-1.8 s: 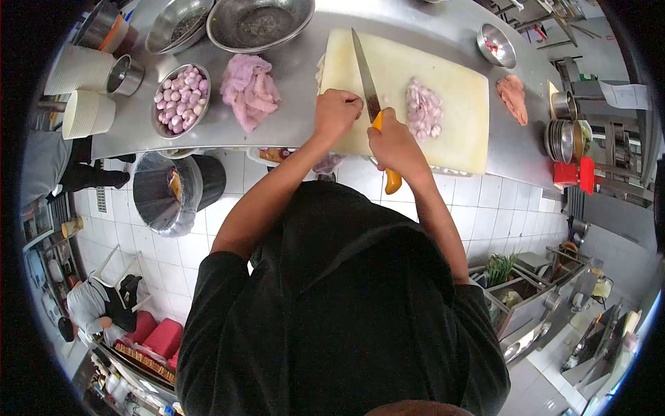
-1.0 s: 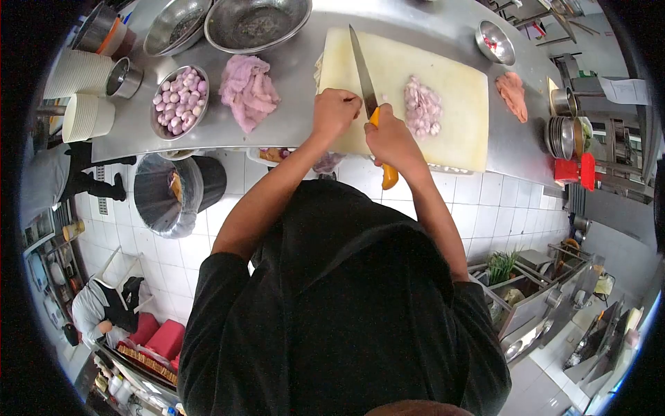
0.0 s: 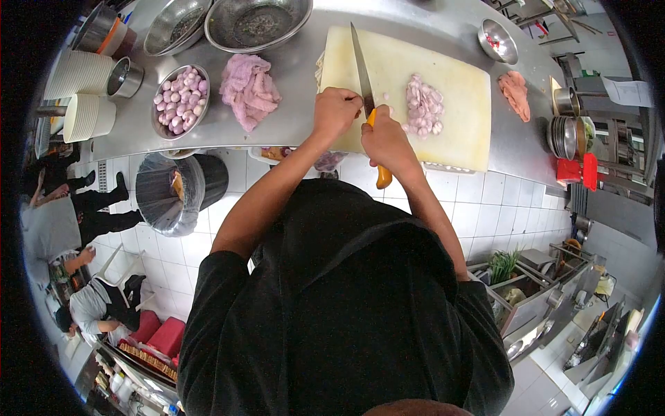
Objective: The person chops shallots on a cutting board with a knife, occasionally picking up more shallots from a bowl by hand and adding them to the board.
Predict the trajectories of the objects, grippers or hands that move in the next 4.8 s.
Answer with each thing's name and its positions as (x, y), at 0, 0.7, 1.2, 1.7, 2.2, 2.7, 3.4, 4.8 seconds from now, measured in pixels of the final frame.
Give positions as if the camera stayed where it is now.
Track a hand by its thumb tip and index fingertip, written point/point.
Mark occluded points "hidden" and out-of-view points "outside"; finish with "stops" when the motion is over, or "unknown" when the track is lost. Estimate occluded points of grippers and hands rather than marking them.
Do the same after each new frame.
yellow-handled knife: (369, 105) (389, 95) (414, 113) (387, 107) (386, 105) (374, 108) (376, 113) (379, 108)
peeled purple shallot: hidden hidden hidden hidden (302, 87) (360, 97) stops
left hand: (358, 99)/(359, 103) (352, 104)/(351, 98) (187, 112)/(176, 104) (198, 95)/(192, 92) (300, 94)/(301, 81) (359, 101)/(359, 93) stops
right hand: (368, 126)/(376, 124) (382, 116)/(391, 114) (409, 131)/(414, 126) (386, 129)/(394, 124) (384, 128)/(394, 119) (373, 129)/(384, 123) (374, 135)/(386, 130) (379, 132)/(390, 124)

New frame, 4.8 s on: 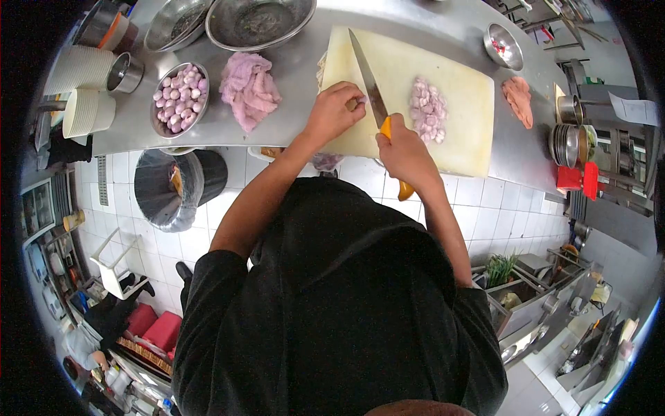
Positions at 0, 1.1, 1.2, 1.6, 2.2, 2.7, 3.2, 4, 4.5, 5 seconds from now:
yellow-handled knife: (380, 112) (381, 106) (381, 108) (379, 117) (372, 103) (372, 109) (369, 103) (386, 108) (376, 113) (380, 118)
right hand: (379, 137)/(391, 129) (382, 131)/(391, 123) (381, 133)/(390, 125) (377, 138)/(388, 136) (369, 124)/(380, 120) (367, 128)/(378, 124) (368, 124)/(377, 120) (383, 132)/(393, 124) (373, 134)/(383, 129) (374, 138)/(385, 133)

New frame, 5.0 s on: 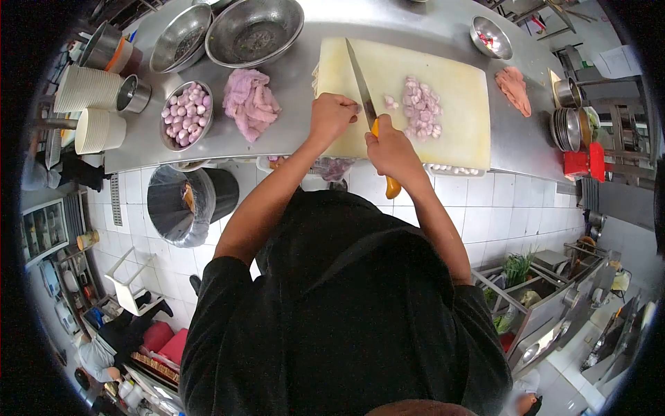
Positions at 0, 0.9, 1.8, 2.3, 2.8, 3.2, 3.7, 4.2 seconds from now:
yellow-handled knife: (372, 116) (365, 110) (360, 104) (364, 113) (369, 106) (359, 114) (406, 110) (382, 107)
left hand: (357, 108)/(356, 108) (355, 107)/(356, 107) (354, 107)/(355, 107) (353, 108)/(355, 108) (356, 106)/(356, 105) (329, 107)/(331, 103) (199, 120)/(191, 113) (195, 110)/(188, 104)
right hand: (368, 136)/(379, 131) (364, 131)/(373, 126) (361, 127)/(369, 121) (362, 131)/(371, 128) (369, 123)/(378, 119) (357, 137)/(367, 128) (401, 126)/(408, 122) (387, 134)/(393, 113)

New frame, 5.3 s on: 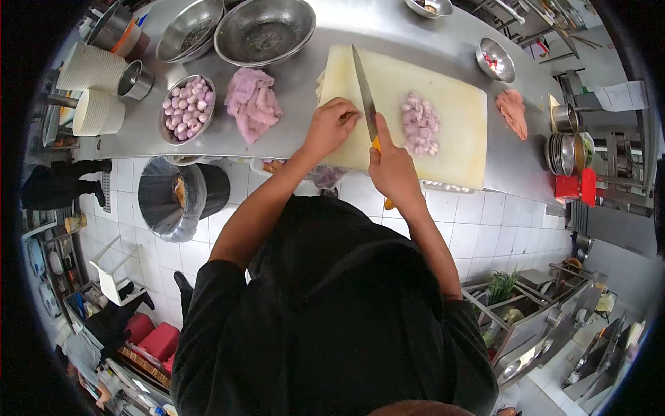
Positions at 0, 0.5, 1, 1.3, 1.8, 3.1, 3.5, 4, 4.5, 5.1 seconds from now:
yellow-handled knife: (372, 127) (366, 118) (365, 120) (365, 112) (371, 122) (363, 121) (359, 114) (359, 113) (392, 122) (369, 129)
right hand: (374, 152)/(383, 115) (367, 143)/(376, 107) (365, 143)/(374, 104) (367, 139)/(377, 101) (374, 149)/(381, 111) (363, 145)/(372, 105) (360, 142)/(370, 102) (360, 142)/(369, 102) (391, 146)/(404, 111) (368, 156)/(380, 116)

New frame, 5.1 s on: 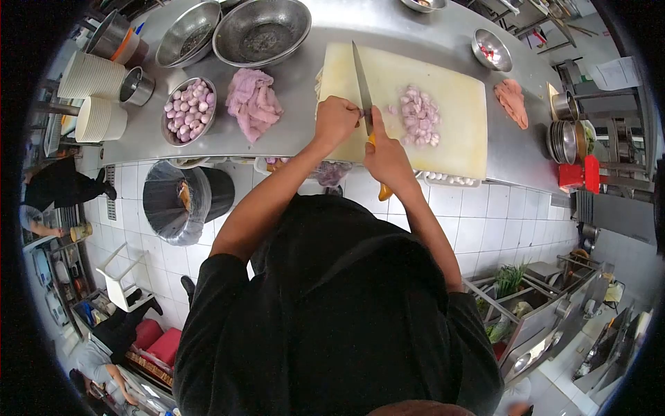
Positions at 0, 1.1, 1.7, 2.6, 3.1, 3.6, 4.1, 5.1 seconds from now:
left hand: (357, 111)/(358, 113) (358, 111)/(357, 115) (357, 110)/(358, 115) (357, 110)/(358, 115) (357, 111)/(357, 114) (356, 111)/(358, 112) (344, 111)/(343, 107) (204, 103)/(205, 97)

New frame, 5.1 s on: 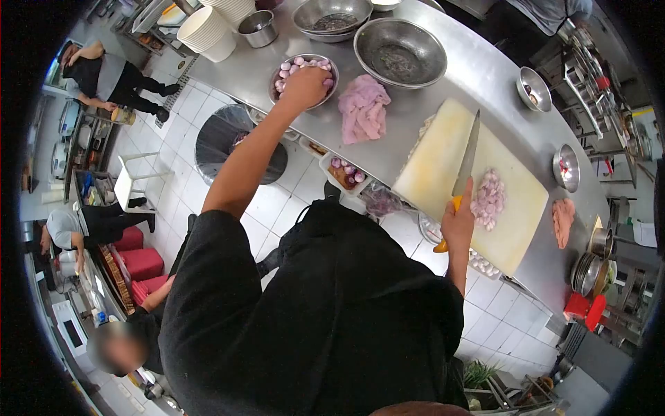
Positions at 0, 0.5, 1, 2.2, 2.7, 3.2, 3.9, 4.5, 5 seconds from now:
peeled purple shallot: hidden (336, 66) (449, 176) (453, 176) (453, 176) (453, 178) (448, 173) stops
left hand: (323, 85)/(326, 80) (340, 75)/(338, 62) (444, 180)/(448, 175) (449, 179)/(452, 173) (448, 177)/(452, 173) (447, 181)/(452, 173) (445, 172)/(449, 164) (442, 171)/(445, 168) (442, 171)/(444, 167)

